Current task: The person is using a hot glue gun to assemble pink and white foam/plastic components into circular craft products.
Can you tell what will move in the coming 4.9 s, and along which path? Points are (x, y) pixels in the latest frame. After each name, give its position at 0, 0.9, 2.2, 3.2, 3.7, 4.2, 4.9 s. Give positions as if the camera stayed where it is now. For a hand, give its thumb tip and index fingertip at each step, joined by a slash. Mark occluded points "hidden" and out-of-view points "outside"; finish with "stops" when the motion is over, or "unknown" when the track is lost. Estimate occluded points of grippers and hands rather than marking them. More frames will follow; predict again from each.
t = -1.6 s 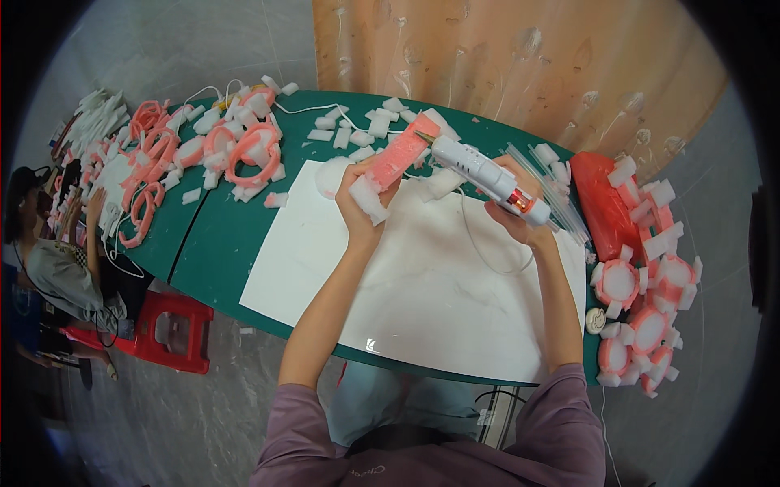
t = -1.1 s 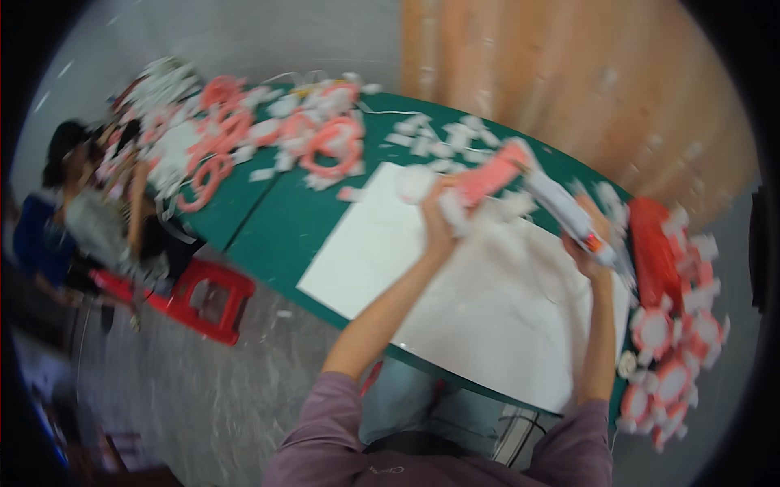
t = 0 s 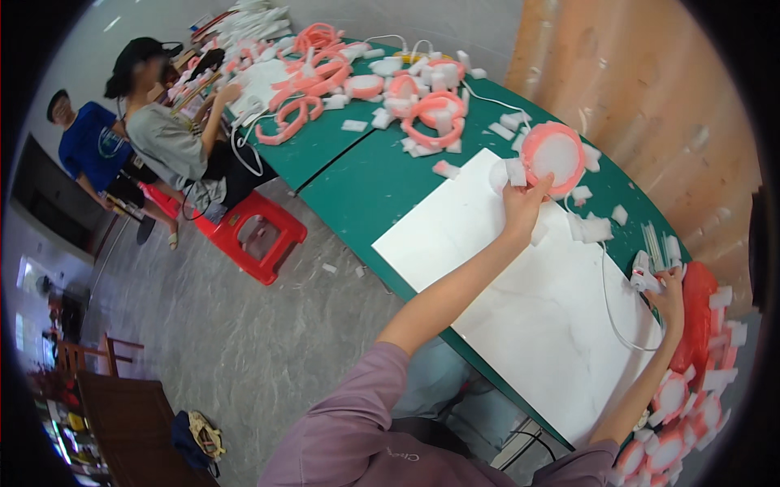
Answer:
pink foam ring with white center: (553, 159) (501, 137) (570, 179) (594, 191) (602, 214) (571, 257) (579, 275)
white foam block: (595, 229) (598, 230) (626, 180) (628, 199) (634, 212) (605, 243) (604, 282)
left hand: (550, 177)/(541, 175) (499, 148)/(490, 151) (547, 193)/(546, 170) (564, 207)/(569, 187) (596, 228)/(598, 199) (578, 263)/(588, 245) (580, 277)/(591, 256)
right hand: (652, 296)/(657, 276) (609, 244)/(611, 227) (636, 212)/(648, 175) (628, 223)/(633, 197) (625, 239)/(631, 215) (557, 300)/(553, 293) (585, 313)/(587, 316)

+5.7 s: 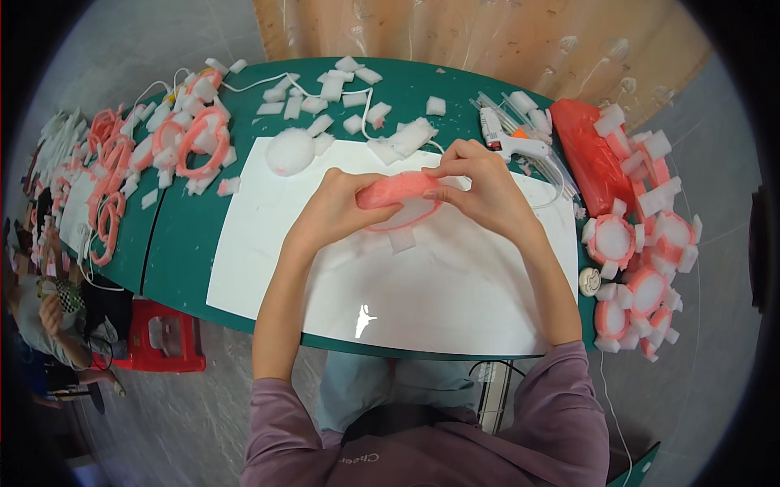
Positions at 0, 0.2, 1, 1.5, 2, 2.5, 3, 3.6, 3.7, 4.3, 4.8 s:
hot glue gun: (506, 140) (497, 134) (504, 127) (563, 86) (561, 155) (555, 206) (512, 212) (492, 221) (494, 221) (499, 239) (501, 136)
left hand: (396, 214)/(390, 190) (394, 212)/(395, 191) (406, 191)/(398, 186) (400, 188)/(400, 180) (407, 194)/(404, 186) (386, 182)/(400, 172) (381, 205)/(385, 192) (389, 210)/(393, 195) (388, 209)/(392, 194) (382, 204)/(385, 192) (386, 202)/(389, 192)
right hand: (438, 190)/(434, 173) (514, 141)/(509, 125) (535, 145)/(526, 126) (544, 115)/(546, 103) (542, 189)/(538, 175) (540, 221)/(539, 225) (510, 270)/(497, 249) (489, 276)/(485, 264) (491, 277)/(487, 265) (510, 267)/(506, 248) (517, 159)/(513, 134)

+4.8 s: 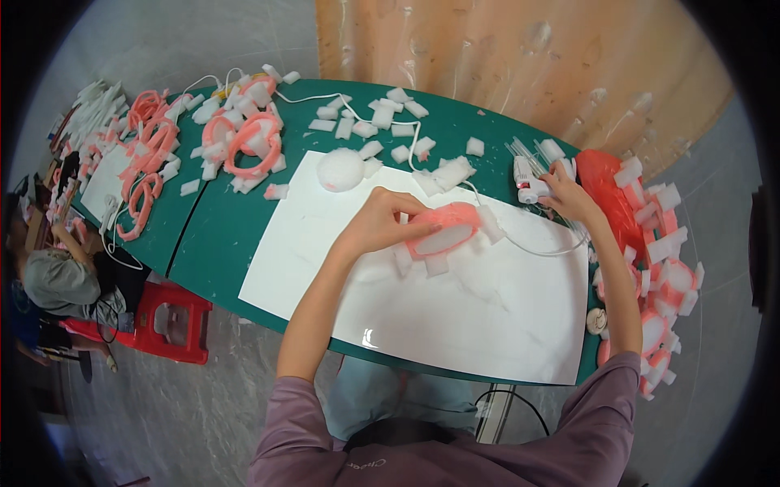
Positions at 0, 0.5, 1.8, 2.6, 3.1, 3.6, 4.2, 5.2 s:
pink foam ring with white center: (441, 231) (450, 229) (458, 230) (444, 238) stops
white foam block: (322, 124) (322, 124) (318, 101) (476, 224) (475, 230) (474, 238) (466, 235) (462, 232)
left hand: (428, 229)/(431, 221) (443, 230)/(442, 219) (462, 235)/(451, 232) (451, 243)/(444, 230) (449, 245)/(442, 228) (445, 249)/(456, 220) (441, 242)/(450, 217) (442, 241)/(449, 215)
right hand: (542, 203)/(540, 180) (368, 155)/(372, 147) (318, 111)/(315, 95) (481, 256)/(484, 228) (480, 262)/(484, 233) (476, 268)/(481, 238) (467, 264)/(472, 235) (463, 263)/(468, 233)

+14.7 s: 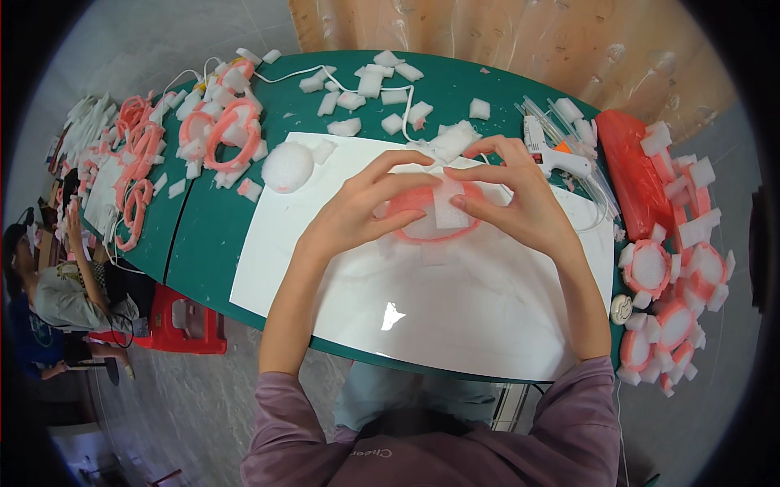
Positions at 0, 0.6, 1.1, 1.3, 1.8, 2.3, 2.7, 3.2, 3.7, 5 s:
pink foam ring with white center: (435, 212) (440, 214) (435, 217) (429, 228) (435, 220) (435, 219) (434, 218) (419, 222) (433, 215) (434, 212)
white foam block: (450, 203) (464, 199) (462, 195) (463, 196) (465, 199) (465, 197) (464, 197) (458, 201) (453, 205) (446, 209)
left hand: (419, 211)/(433, 181) (431, 215)/(451, 199) (434, 209)/(452, 196) (429, 212)/(445, 198) (439, 210)/(456, 202) (438, 210)/(455, 199) (434, 208)/(452, 201) (432, 209)/(449, 195) (417, 214)/(441, 195) (413, 220)/(428, 195)
right hand: (463, 204)/(454, 175) (481, 202)/(469, 174) (483, 181)/(465, 147) (351, 302)/(273, 290) (217, 412)/(162, 409) (221, 417)/(174, 422) (227, 418)/(190, 430) (418, 215)/(410, 201) (472, 209)/(466, 186) (458, 209)/(455, 184)

